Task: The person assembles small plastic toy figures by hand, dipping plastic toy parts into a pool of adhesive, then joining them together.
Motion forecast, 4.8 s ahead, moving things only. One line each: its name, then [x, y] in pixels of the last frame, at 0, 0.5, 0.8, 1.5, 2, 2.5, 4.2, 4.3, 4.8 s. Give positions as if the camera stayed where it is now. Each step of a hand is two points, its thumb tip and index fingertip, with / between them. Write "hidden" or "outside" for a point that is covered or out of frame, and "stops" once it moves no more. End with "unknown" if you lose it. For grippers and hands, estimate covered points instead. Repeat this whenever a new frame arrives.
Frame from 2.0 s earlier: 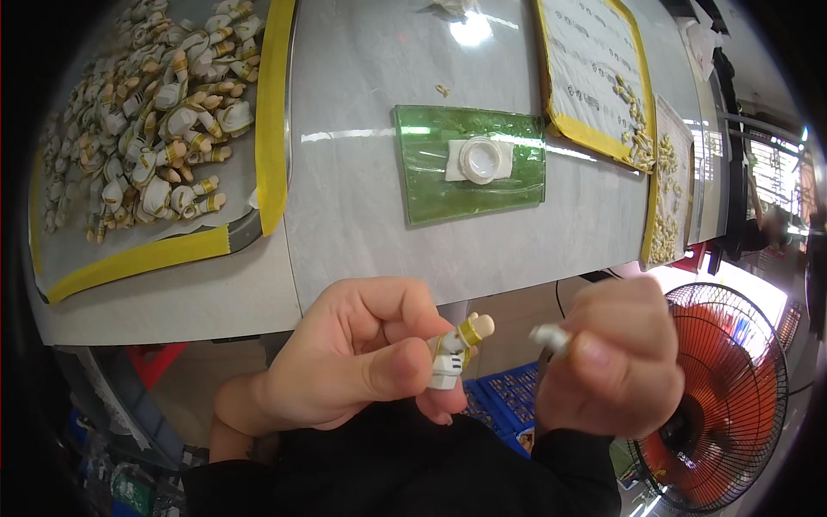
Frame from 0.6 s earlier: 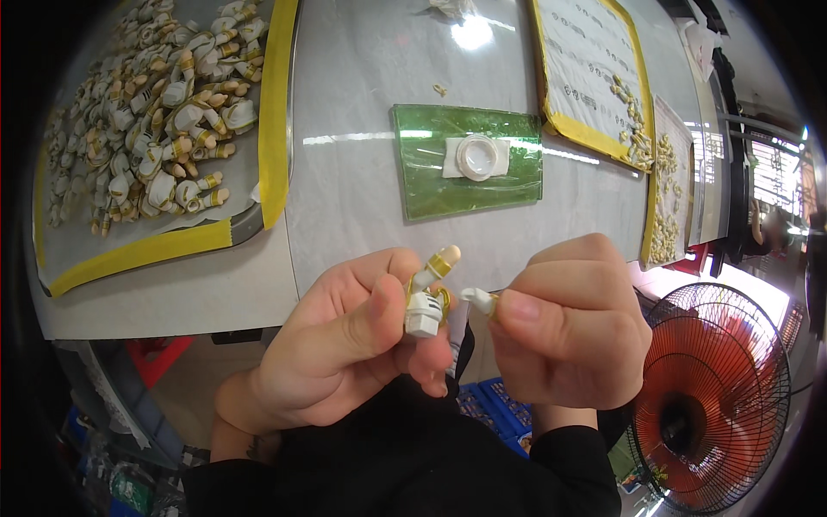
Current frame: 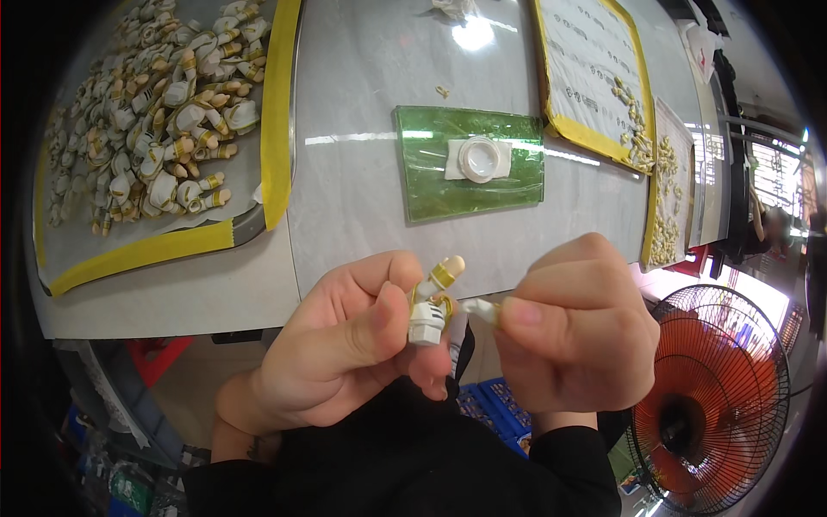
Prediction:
white and gold toy torso with one arm: [429, 317] [448, 346] [463, 392] [477, 413] [479, 414] [476, 378] [470, 389] [469, 388] [475, 358]
small white and gold toy arm: [483, 310] [487, 344] [488, 375] [490, 396] [490, 394] [490, 392] [507, 382] [507, 381] [494, 364]
left hand: [367, 285]/[412, 297] [434, 375]/[432, 310] [469, 429]/[454, 361] [454, 405]/[467, 379] [449, 402]/[470, 380] [475, 426]/[482, 354] [486, 442]/[473, 364] [485, 441]/[471, 356] [475, 420]/[462, 326]
right hand: [482, 305]/[511, 316] [476, 338]/[511, 339] [484, 394]/[504, 364] [480, 409]/[499, 388] [480, 401]/[505, 390] [458, 381]/[501, 360] [469, 383]/[498, 364] [467, 383]/[498, 363] [455, 393]/[501, 355]

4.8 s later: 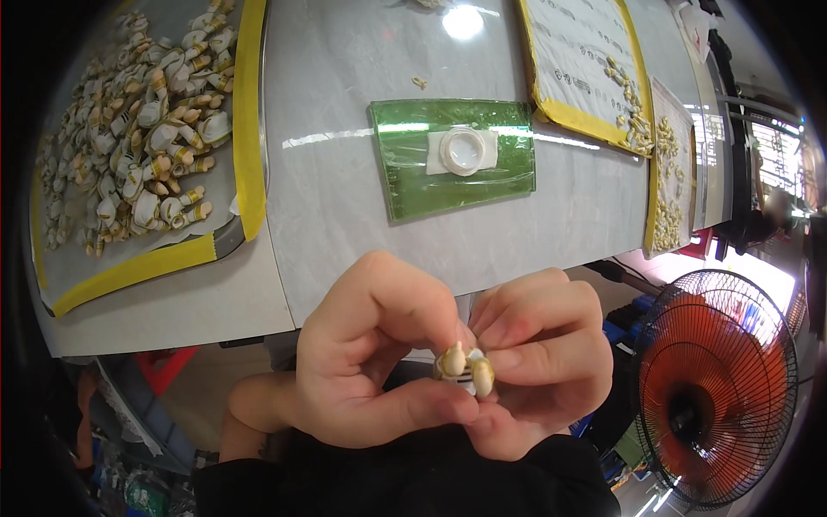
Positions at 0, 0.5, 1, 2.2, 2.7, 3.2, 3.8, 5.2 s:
white and gold toy torso with one arm: [460, 367] [465, 390] [464, 395] [456, 388] [460, 398] [460, 414] [474, 420] [347, 362]
small white and gold toy arm: [481, 374] [481, 401] [476, 403] [483, 385] [466, 426] [472, 444] [488, 454] hidden
left hand: [462, 432]/[442, 336] [461, 430]/[458, 378] [466, 435]/[445, 376] [472, 445]/[452, 353] [462, 431]/[449, 402] [460, 437]/[451, 427] [459, 436]/[462, 439] [376, 390]/[309, 302]
right hand: [443, 401]/[486, 365] [456, 384]/[486, 372] [448, 396]/[480, 379] [448, 392]/[476, 370] [440, 395]/[473, 390] [455, 413]/[481, 409] [453, 418]/[486, 414] [474, 425]/[506, 412]

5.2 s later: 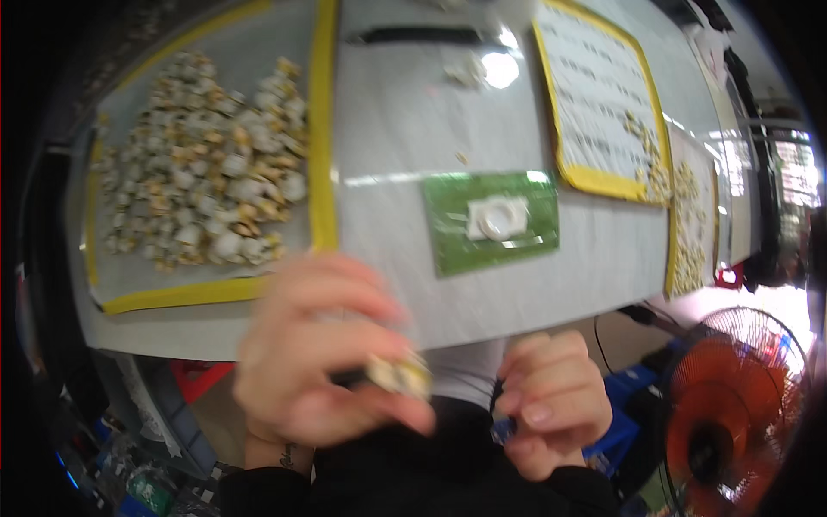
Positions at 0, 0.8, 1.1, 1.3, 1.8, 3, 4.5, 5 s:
white and gold toy torso: hidden hidden hidden [97, 206] [450, 423] [442, 406] [463, 390] [472, 394]
small white and gold toy arm: hidden hidden hidden hidden hidden [509, 212] [480, 382] [489, 385]
left hand: [418, 399]/[374, 331] [159, 25]/[147, 20] [140, 16]/[143, 3] [90, 171]/[103, 191] [434, 449]/[460, 398] [402, 412]/[469, 391] [431, 379]/[473, 385] [453, 375]/[469, 393]
right hand: [493, 438]/[516, 421] [552, 390]/[581, 348] [644, 332]/[659, 307] [699, 248]/[706, 234] [682, 203]/[683, 201] [542, 229]/[529, 213] [464, 393]/[503, 385] [477, 384]/[505, 384]

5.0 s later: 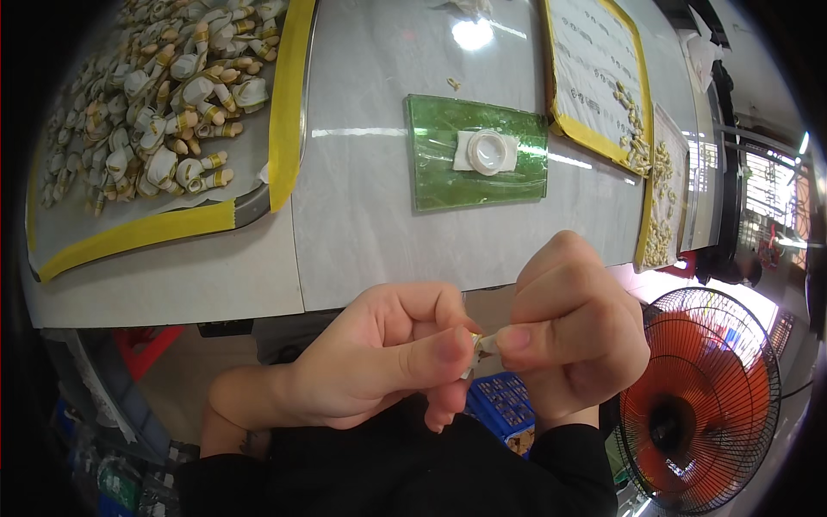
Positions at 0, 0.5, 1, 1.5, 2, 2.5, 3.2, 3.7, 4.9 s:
white and gold toy torso: [470, 354] [468, 350] [453, 358] [445, 351] [445, 348] [435, 353] [466, 362] stops
small white and gold toy arm: [488, 344] [577, 324] [598, 183] [585, 190] stops
small white and gold toy arm: hidden hidden hidden hidden [566, 138] [496, 150] [486, 350] [472, 341] [463, 334]
left hand: [451, 330]/[463, 353] [444, 385]/[464, 313] [431, 399]/[462, 324] [422, 388]/[453, 320] [421, 380]/[460, 316] [402, 376]/[459, 324] [429, 350]/[473, 351] [448, 343]/[455, 358] [436, 335]/[493, 356]
right hand: [473, 343]/[513, 342] [565, 332]/[599, 319] [607, 195]/[612, 186] [638, 151]/[639, 129] [593, 154]/[583, 140] [518, 169]/[514, 152] [486, 354]/[497, 331] [472, 374]/[492, 335] [644, 219]/[649, 195]

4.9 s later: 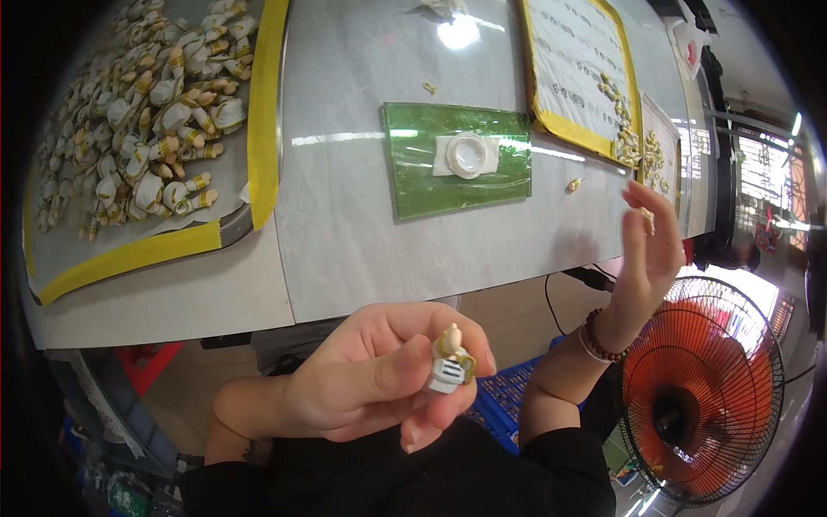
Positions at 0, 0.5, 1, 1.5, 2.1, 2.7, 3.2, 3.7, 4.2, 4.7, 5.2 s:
white and gold toy torso: [450, 368] [442, 355] [425, 346] [414, 354] [398, 345] [415, 348] [419, 355] [436, 389] [446, 397] [453, 400] [451, 376]
small white and gold toy arm: [572, 186] [577, 186] [582, 188] [589, 192] [478, 164] [457, 350] [452, 347] [460, 381] [465, 389] stops
small white and gold toy arm: [450, 341] [432, 337] [409, 326] [407, 362] [405, 345] [434, 344] [440, 376] [459, 412] [464, 420] [471, 420] [438, 388]
left hand: [420, 345]/[482, 361] [405, 347]/[460, 337] [362, 339]/[462, 325] [366, 370]/[449, 322] [368, 379]/[408, 308] [379, 378]/[429, 308] [415, 395]/[402, 310] [434, 407]/[446, 361] [455, 426]/[436, 384] [461, 424]/[443, 384] [423, 407]/[444, 344]
right hand: [637, 214]/[642, 190] [582, 203]/[585, 180] [597, 185]/[599, 182] [589, 197]/[597, 183] [509, 180]/[508, 164] [448, 360]/[495, 341] [462, 366]/[479, 339] [458, 397]/[481, 374] [454, 403]/[482, 383] [458, 405]/[486, 385] [439, 374]/[484, 352]

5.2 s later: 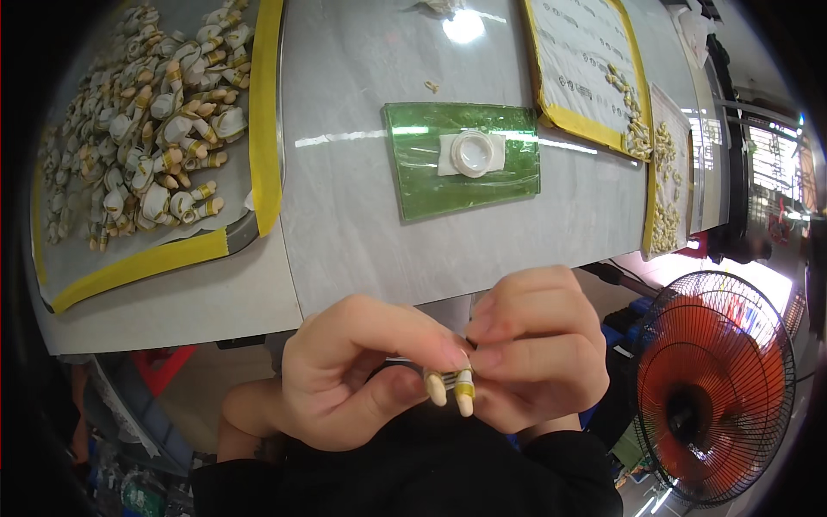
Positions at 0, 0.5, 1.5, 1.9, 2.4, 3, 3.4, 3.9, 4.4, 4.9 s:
white and gold toy torso: [448, 376] [433, 382] [459, 382] [464, 367] [468, 365] [467, 362] [476, 369] [463, 365] hidden hidden
small white and gold toy arm: [464, 392] [432, 410] [467, 412] [470, 390] [472, 384] [476, 372] [490, 385] [476, 383] hidden hidden
small white and gold toy arm: [435, 388] [399, 405] [432, 415] [435, 384] [438, 375] [445, 366] [467, 400] [448, 396] hidden hidden
left hand: [420, 406]/[439, 345] [451, 416]/[436, 385] [470, 424]/[442, 379] [467, 398]/[442, 357] [467, 402]/[443, 356] [473, 396]/[450, 342] [490, 413]/[462, 380] [477, 408]/[447, 376] [113, 101]/[102, 59] unknown
right hand: [440, 373]/[481, 352] [436, 386]/[457, 377] [447, 392]/[473, 386] [453, 375]/[482, 371] [460, 398]/[485, 373] [452, 378]/[483, 364] [442, 376]/[484, 361] [445, 377]/[495, 371] unknown

